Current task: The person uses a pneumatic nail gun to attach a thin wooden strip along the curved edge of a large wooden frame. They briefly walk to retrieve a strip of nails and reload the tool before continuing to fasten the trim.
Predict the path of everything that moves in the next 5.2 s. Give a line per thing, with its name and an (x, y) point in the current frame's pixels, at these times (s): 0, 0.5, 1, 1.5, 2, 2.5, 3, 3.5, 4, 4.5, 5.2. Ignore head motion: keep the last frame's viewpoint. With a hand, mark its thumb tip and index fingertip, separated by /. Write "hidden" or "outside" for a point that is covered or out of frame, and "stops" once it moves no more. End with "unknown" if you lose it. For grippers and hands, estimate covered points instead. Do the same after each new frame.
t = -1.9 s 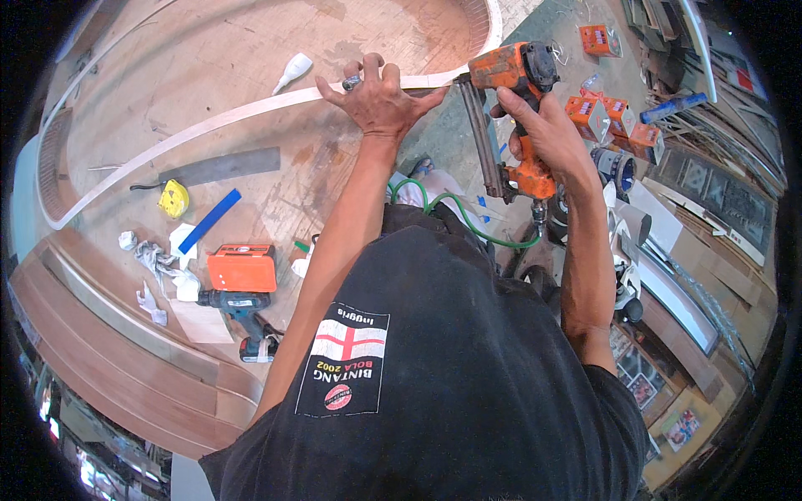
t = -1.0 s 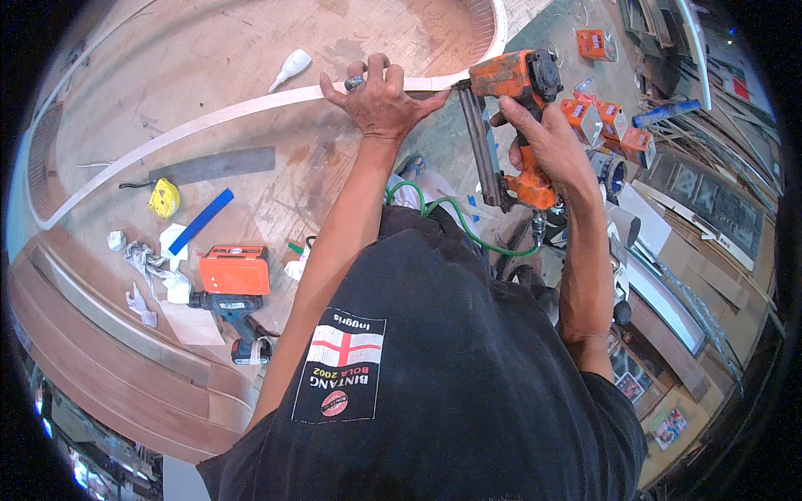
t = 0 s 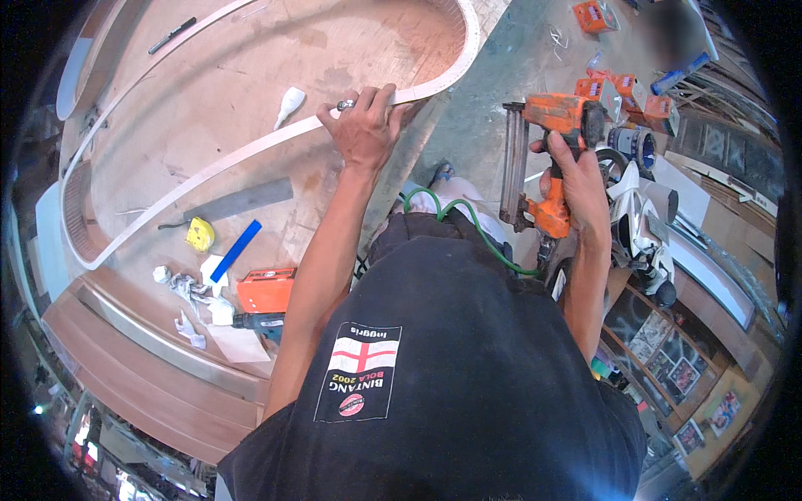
orange pneumatic nail gun: (551, 150) (560, 159) (520, 128) (496, 115) (499, 116) (489, 115) (485, 113) (485, 116) (475, 114) (482, 112) (464, 111)
right hand: (556, 131)/(546, 125) (566, 141)/(555, 135) (512, 115)/(505, 111) (477, 102)/(480, 99) (481, 100)/(483, 94) (470, 101)/(473, 98) (467, 103)/(469, 98) (465, 104)/(468, 99) (454, 104)/(458, 99) (461, 100)/(466, 96) (442, 104)/(448, 101)

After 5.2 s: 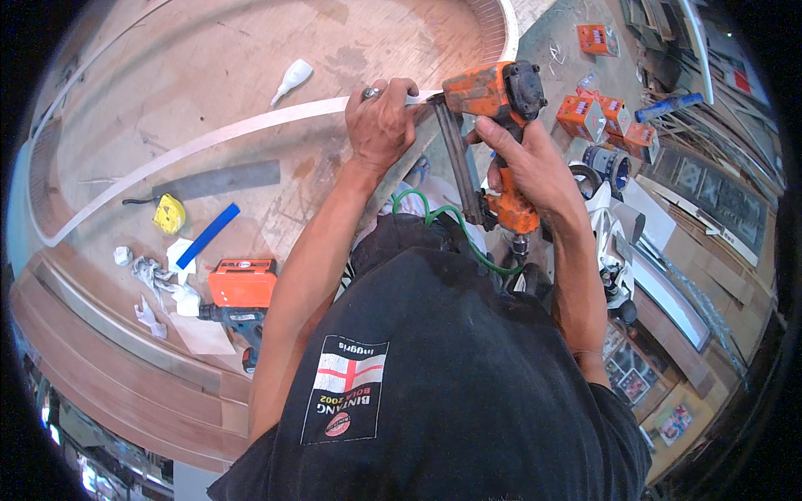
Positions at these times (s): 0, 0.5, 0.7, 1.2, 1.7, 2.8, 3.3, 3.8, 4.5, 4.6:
orange pneumatic nail gun: (495, 128) (499, 127) (498, 128) (509, 128) (587, 133) (581, 194) (581, 173) (507, 136) (490, 130) (489, 131)
left hand: (413, 108)/(413, 91) (407, 109)/(409, 92) (406, 108)/(410, 92) (411, 107)/(412, 94) (416, 104)/(409, 93) (381, 90)/(380, 82) (394, 94)/(395, 82) (411, 106)/(407, 98) (417, 106)/(406, 103) (417, 106)/(407, 102)
right hand: (480, 118)/(476, 111) (487, 117)/(482, 110) (485, 116)/(479, 107) (498, 112)/(493, 105) (611, 111)/(584, 101) (603, 182)/(592, 173) (602, 156)/(581, 141) (505, 116)/(491, 113) (484, 107)/(476, 120) (482, 109)/(475, 119)

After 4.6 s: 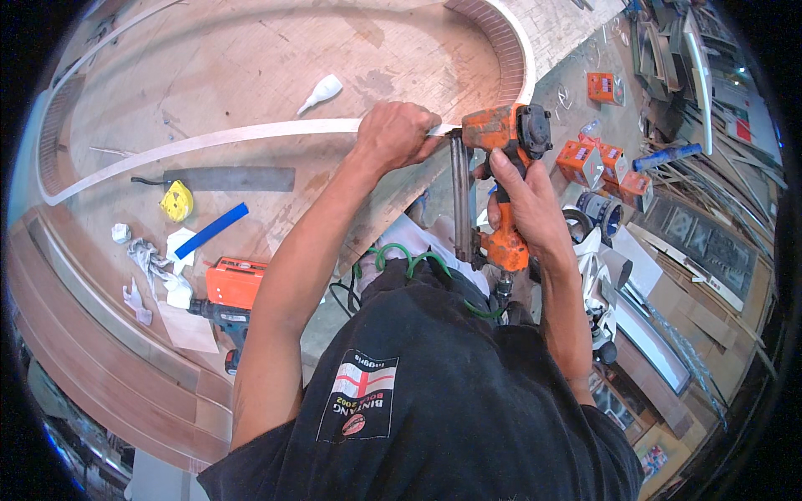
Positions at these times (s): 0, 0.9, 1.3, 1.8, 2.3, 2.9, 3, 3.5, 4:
orange pneumatic nail gun: (500, 170) (502, 171) (502, 171) (536, 175) (572, 192) (549, 177) (544, 182) (536, 187) (503, 200)
left hand: (433, 138)/(424, 133) (431, 138)/(428, 130) (431, 139)/(425, 133) (430, 137)/(425, 129) (433, 135)/(426, 123) (402, 123)/(402, 115) (397, 126)/(399, 117) (405, 122)/(401, 108) (429, 133)/(425, 115)
right hand: (498, 150)/(488, 158) (501, 149)/(489, 155) (497, 153)/(491, 146) (539, 156)/(530, 143) (584, 187)/(586, 179) (562, 163)/(557, 159) (557, 170)/(553, 164) (552, 173)/(549, 171) (517, 179)/(511, 178)

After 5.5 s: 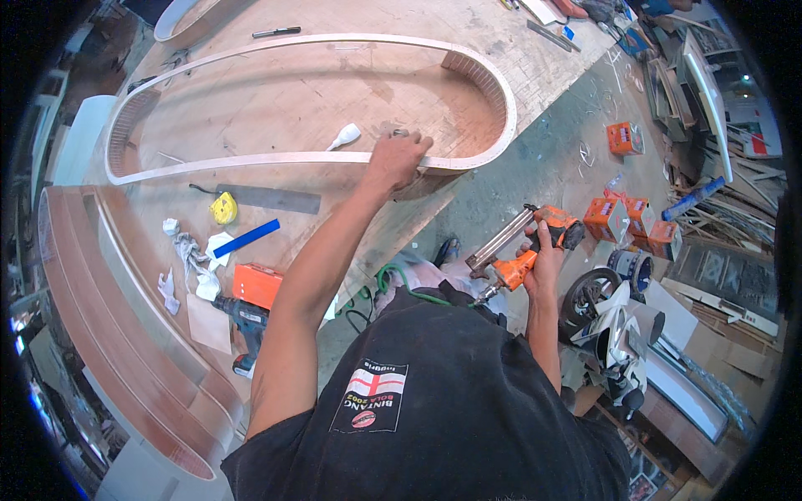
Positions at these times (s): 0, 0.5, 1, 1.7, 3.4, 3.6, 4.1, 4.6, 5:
orange pneumatic nail gun: (529, 244) (522, 223) (521, 262) (511, 244) (487, 260) stops
left hand: (410, 167)/(422, 147) (370, 270)/(368, 269) (413, 396)/(411, 397) (371, 352)/(369, 354) (350, 340)/(351, 339) (347, 341)/(351, 339) (347, 343)/(350, 346) (357, 344)/(356, 351) (366, 346)/(364, 348)
right hand: (542, 224)/(541, 219) (532, 204)/(530, 203) (521, 250)/(516, 253) (512, 230)/(508, 234) (465, 248)/(468, 249) (466, 250)/(468, 251) (472, 252)/(474, 253) (466, 248)/(468, 250) (464, 248)/(466, 249)

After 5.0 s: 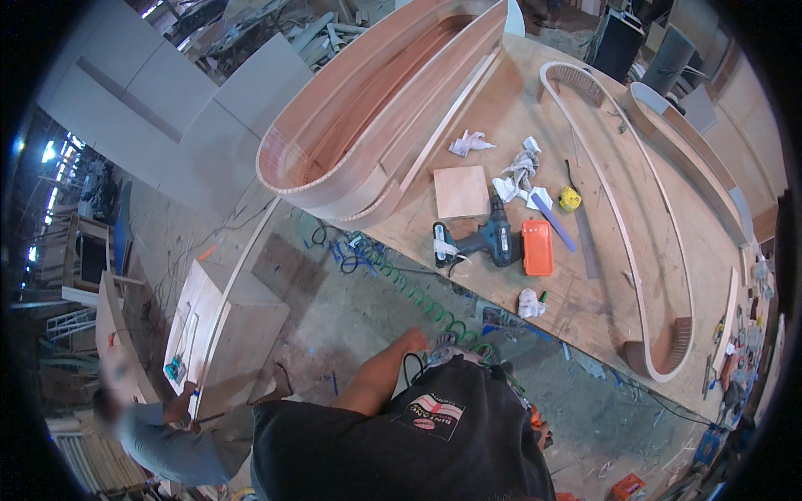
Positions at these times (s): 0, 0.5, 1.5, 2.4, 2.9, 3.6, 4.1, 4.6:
left hand: (425, 349)/(421, 347) (427, 342)/(428, 339) (429, 337)/(423, 337) (427, 350)/(429, 343) (431, 340)/(431, 340) (424, 335)/(419, 335) stops
right hand: (544, 401)/(541, 404) (546, 400)/(542, 402) (543, 403)/(539, 405) (542, 409)/(537, 411) (541, 411)/(536, 412) (537, 414)/(532, 415) (538, 415)/(532, 415) (539, 420)/(532, 412)

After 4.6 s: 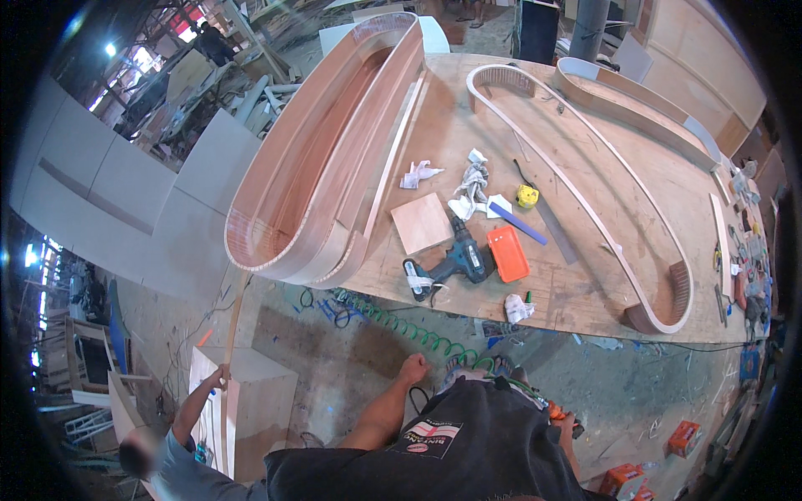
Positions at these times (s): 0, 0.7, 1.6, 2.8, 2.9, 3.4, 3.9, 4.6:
orange pneumatic nail gun: (561, 416) (561, 414) (563, 419) (553, 419) (560, 430) (585, 443) (667, 401) (663, 338)
left hand: (430, 366)/(423, 364) (433, 375)/(433, 371) (434, 369)/(430, 370) (422, 373)/(414, 372) (420, 381)/(415, 378) (429, 371)/(419, 372) (623, 304)/(633, 293) (625, 314)/(630, 309)
right hand: (568, 410)/(559, 405) (566, 408)/(561, 404) (569, 413)/(565, 408) (572, 414)/(573, 417) (577, 423)/(579, 427) (607, 436)/(606, 438) (677, 393)/(676, 391) (665, 326)/(664, 328)

